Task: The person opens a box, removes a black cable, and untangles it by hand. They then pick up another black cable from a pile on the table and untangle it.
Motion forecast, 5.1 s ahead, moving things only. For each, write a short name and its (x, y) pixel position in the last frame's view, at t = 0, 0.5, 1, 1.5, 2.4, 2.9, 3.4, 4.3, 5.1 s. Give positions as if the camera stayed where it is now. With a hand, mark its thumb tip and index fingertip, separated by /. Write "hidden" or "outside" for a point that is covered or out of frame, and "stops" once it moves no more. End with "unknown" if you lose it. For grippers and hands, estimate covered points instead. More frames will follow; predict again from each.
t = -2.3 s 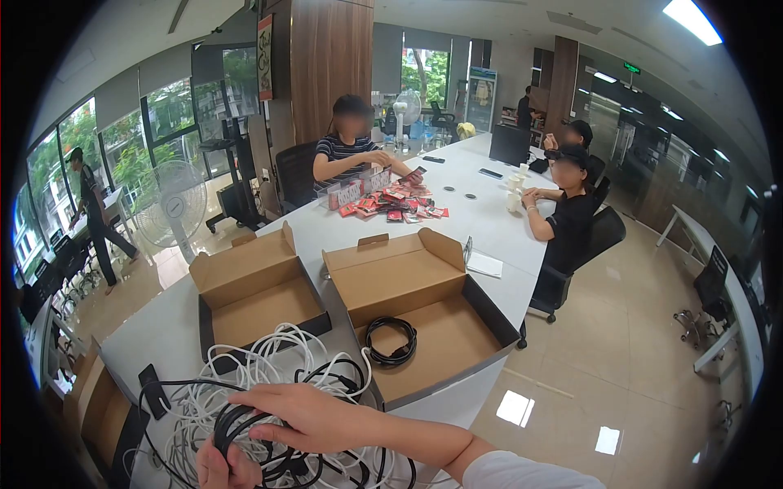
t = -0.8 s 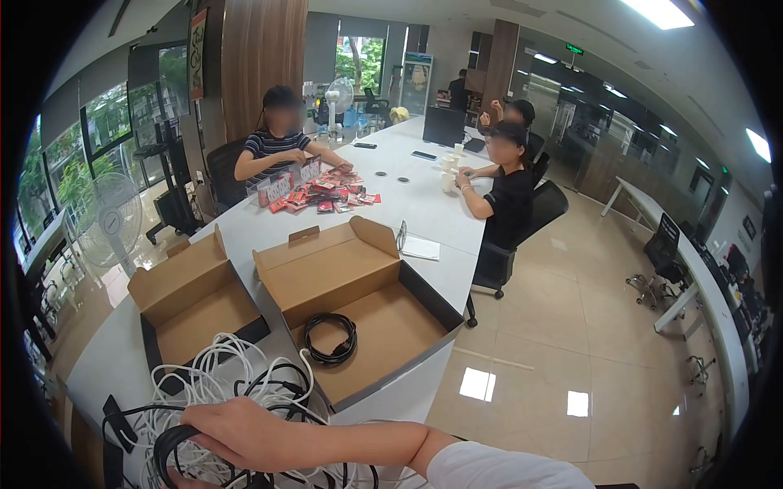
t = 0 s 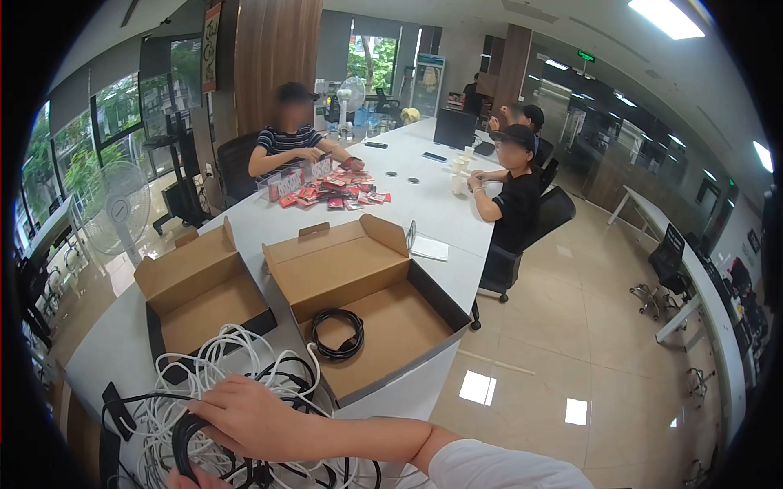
black power cable: (198, 446) (195, 463) (206, 465) (213, 468) (139, 454) hidden hidden (184, 450) (204, 440)
left hand: (175, 479)/outside outside outside outside unknown
right hand: (212, 430)/(194, 404) (214, 453)/(195, 429) (219, 453)/(206, 431) (218, 455)/(224, 439) (223, 480)/(185, 449) unknown

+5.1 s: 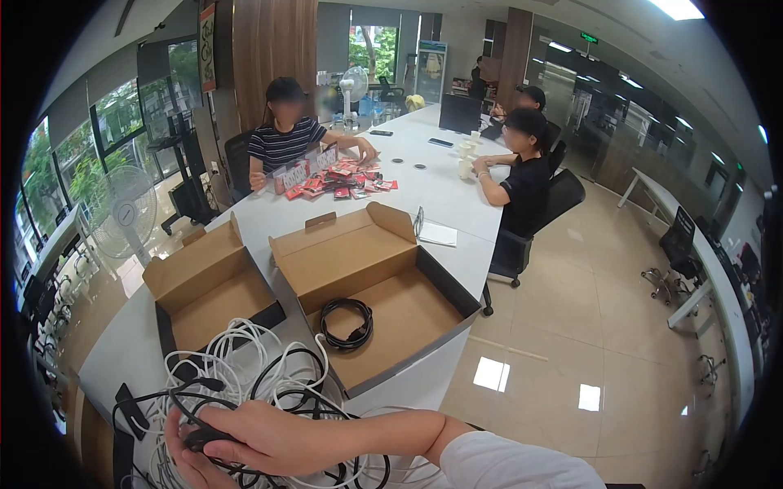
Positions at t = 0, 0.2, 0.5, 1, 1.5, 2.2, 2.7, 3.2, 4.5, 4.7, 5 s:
black power cable: (208, 435) (213, 444) (226, 460) (212, 447) (210, 451) (216, 441) (221, 418) (220, 425) (226, 424) (232, 417) (232, 413)
left hand: (177, 447)/(165, 412) (197, 460)/(179, 427) (223, 482)/(189, 427) (206, 454)/(183, 443) (200, 453)/(190, 434) (210, 449)/(201, 426) (248, 464)/(221, 428) (244, 450)/(229, 439) (231, 442)/(220, 431) (237, 443)/(236, 436) (241, 440)/(232, 429)
right hand: (211, 451)/(211, 433) (218, 458)/(215, 443) (235, 477)/(230, 463) (222, 457)/(220, 440) (219, 467)/(202, 439) (210, 426)/(203, 422) (205, 361)/(215, 387) (200, 372)/(211, 399) (212, 393)/(214, 407) (214, 376)/(217, 395) (216, 376)/(214, 380)

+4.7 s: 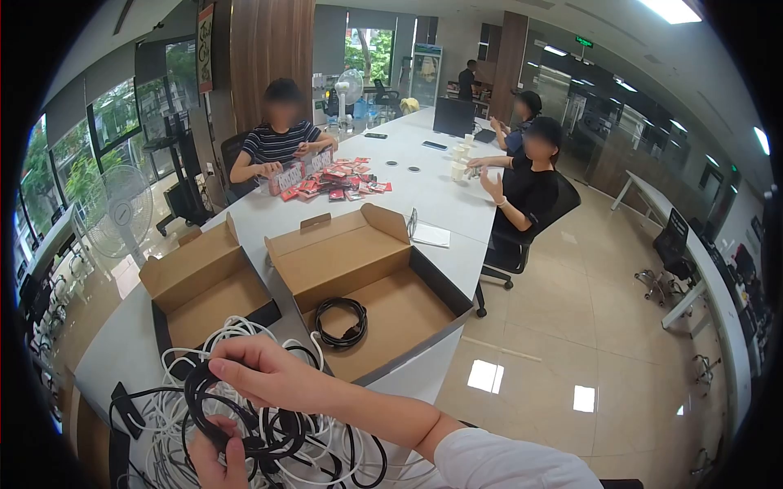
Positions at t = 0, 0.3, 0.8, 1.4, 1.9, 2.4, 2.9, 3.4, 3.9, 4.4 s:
left hand: (234, 435)/(234, 429) (239, 434)/(229, 422) (238, 430)/(220, 412) (233, 431)/(213, 410) (233, 432)/(204, 405) (237, 447)/(229, 420) (261, 471)/(227, 425) (254, 453)/(218, 426) (243, 442)/(212, 415) (227, 432)/(189, 407)
right hand: (214, 366)/(216, 386) (215, 367)/(213, 372) (215, 388)/(208, 383) (225, 387)/(206, 371) (212, 407)/(208, 390) (216, 381)/(212, 364) (218, 361)/(215, 353) (219, 367)/(213, 362) (219, 378)/(211, 368) (216, 400)/(209, 387)

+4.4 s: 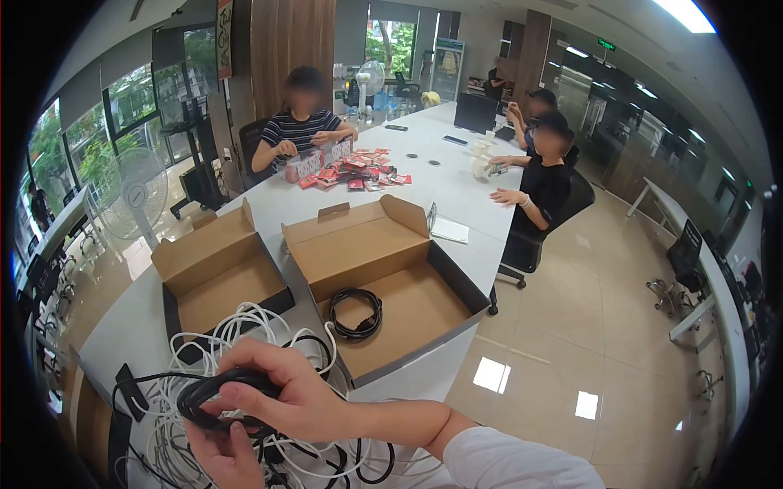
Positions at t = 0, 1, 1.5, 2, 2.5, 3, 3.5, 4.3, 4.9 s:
black power cable: (225, 401) (216, 397) (234, 391) (229, 396) (159, 408) (159, 390) (157, 381) (177, 375) (190, 369)
left hand: (235, 423)/(197, 395) (211, 417)/(197, 399) (218, 417)/(216, 399) (206, 424)/(199, 405) (150, 445)/(157, 429) (163, 442)/(143, 407) (165, 425)/(149, 398) (195, 426)/(179, 406) (189, 415)/(180, 397)
right hand: (228, 392)/(221, 377) (222, 346)/(213, 349) (229, 366)/(222, 361) (228, 362)/(216, 361) (213, 431)/(181, 394) (218, 407)/(196, 369) (242, 418)/(191, 364) (208, 386)/(203, 362) (229, 368)/(222, 372)

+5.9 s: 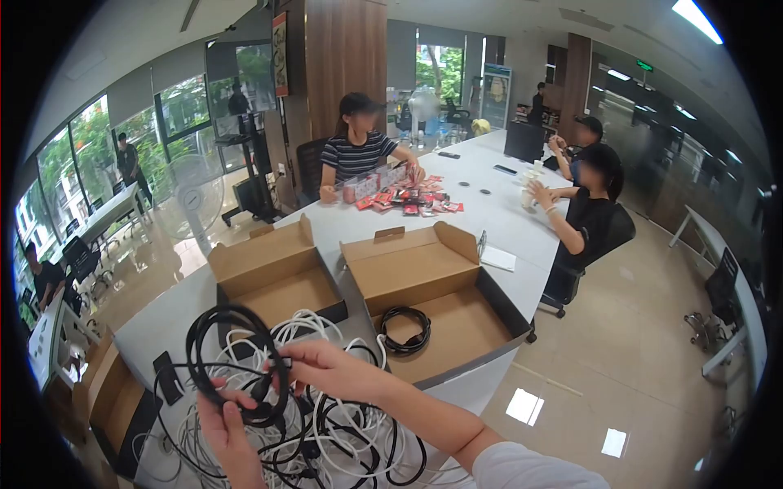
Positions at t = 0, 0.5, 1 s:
right hand: (286, 372)/(266, 370) (276, 380)/(253, 362) (274, 368)/(261, 349)

